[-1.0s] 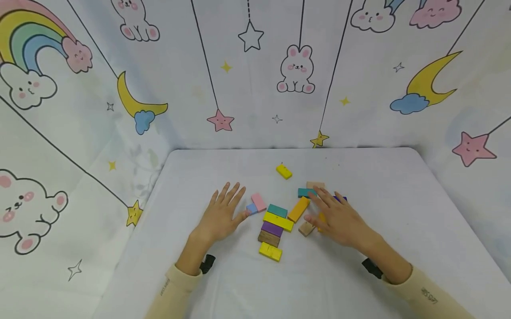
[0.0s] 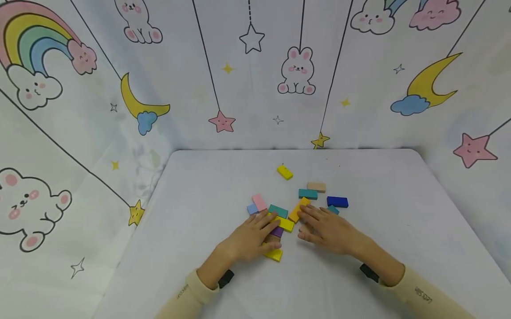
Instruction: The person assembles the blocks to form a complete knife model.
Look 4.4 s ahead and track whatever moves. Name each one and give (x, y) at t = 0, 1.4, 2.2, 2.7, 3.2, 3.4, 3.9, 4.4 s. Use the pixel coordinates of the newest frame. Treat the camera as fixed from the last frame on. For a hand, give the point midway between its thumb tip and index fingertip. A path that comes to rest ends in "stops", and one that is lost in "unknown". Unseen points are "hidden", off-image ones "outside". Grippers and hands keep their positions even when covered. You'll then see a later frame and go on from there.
long yellow block: (279, 222) (274, 220) (261, 218) (247, 217) (235, 213) (233, 211) (226, 203) (226, 198)
long orange block: (299, 210) (298, 209) (297, 207) (299, 204) (298, 201) (297, 200) (295, 198) (293, 195)
left hand: (281, 233) (279, 236) (267, 234) (254, 232) (242, 224) (240, 223) (233, 214) (233, 208)
right hand: (301, 225) (297, 225) (298, 222) (299, 219) (298, 215) (298, 213) (295, 211) (292, 208)

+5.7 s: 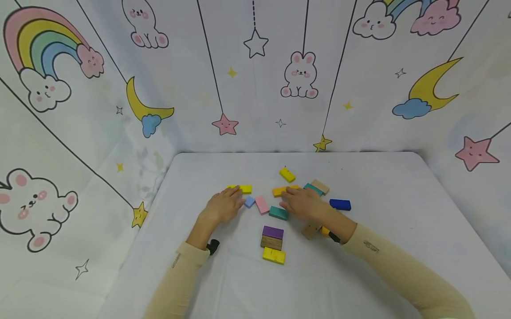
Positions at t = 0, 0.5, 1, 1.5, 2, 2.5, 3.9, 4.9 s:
long yellow block: (240, 189) (243, 187) (246, 186) (250, 185) stops
long orange block: (286, 191) (281, 189) (278, 187) stops
right hand: (284, 201) (279, 200) (275, 200) (272, 197) (272, 197) (271, 195) (283, 180) (287, 187)

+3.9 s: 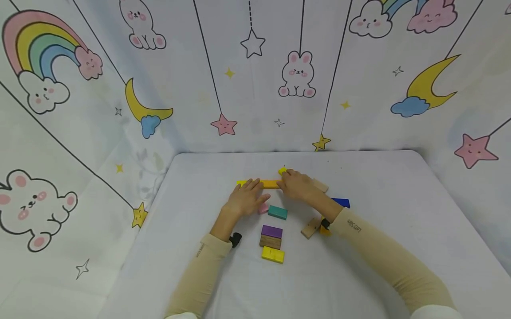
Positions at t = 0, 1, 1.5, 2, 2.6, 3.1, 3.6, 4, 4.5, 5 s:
short yellow block: (286, 174) (290, 174) (294, 176) (294, 177) (296, 180) stops
right hand: (282, 180) (286, 186) (289, 195) (290, 189) (293, 190) (292, 191) (291, 191) (290, 194) (292, 191) (304, 190)

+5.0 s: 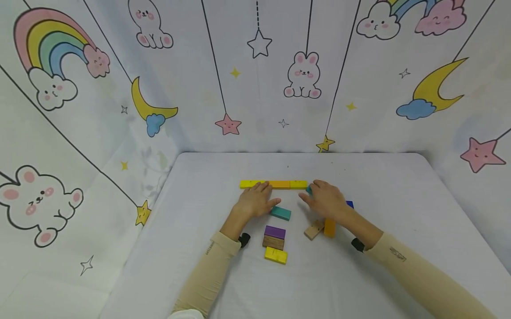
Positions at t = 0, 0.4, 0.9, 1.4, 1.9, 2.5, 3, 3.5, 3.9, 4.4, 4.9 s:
right hand: (308, 191) (309, 194) (312, 199) (312, 200) (311, 198) (311, 196) (311, 194) (310, 194) (310, 194) (314, 187) (316, 184)

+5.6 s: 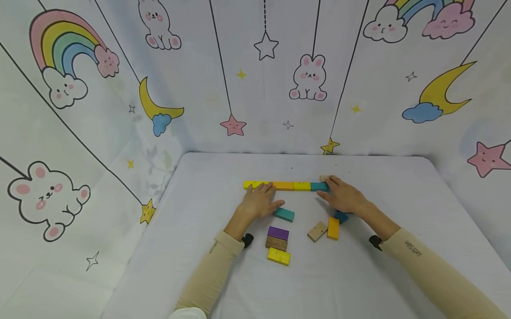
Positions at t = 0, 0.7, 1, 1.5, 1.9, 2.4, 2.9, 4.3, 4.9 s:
pale wooden block: (329, 179) (336, 180) (338, 183) stops
right hand: (324, 186) (332, 189) (333, 191) (333, 194) (333, 195) (332, 195) (334, 195) (344, 220) (339, 218)

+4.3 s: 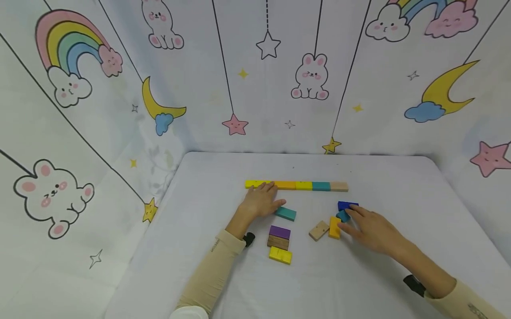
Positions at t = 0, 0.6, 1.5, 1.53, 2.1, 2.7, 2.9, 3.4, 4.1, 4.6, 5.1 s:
dark blue block: (348, 206) (343, 205) (331, 204) (331, 204) (321, 203) (315, 202) (312, 202) (307, 200) (299, 198) (294, 196) (291, 193)
right hand: (346, 220) (341, 217) (329, 219) (329, 219) (320, 218) (313, 217) (311, 216) (305, 213) (297, 211) (291, 208) (288, 207)

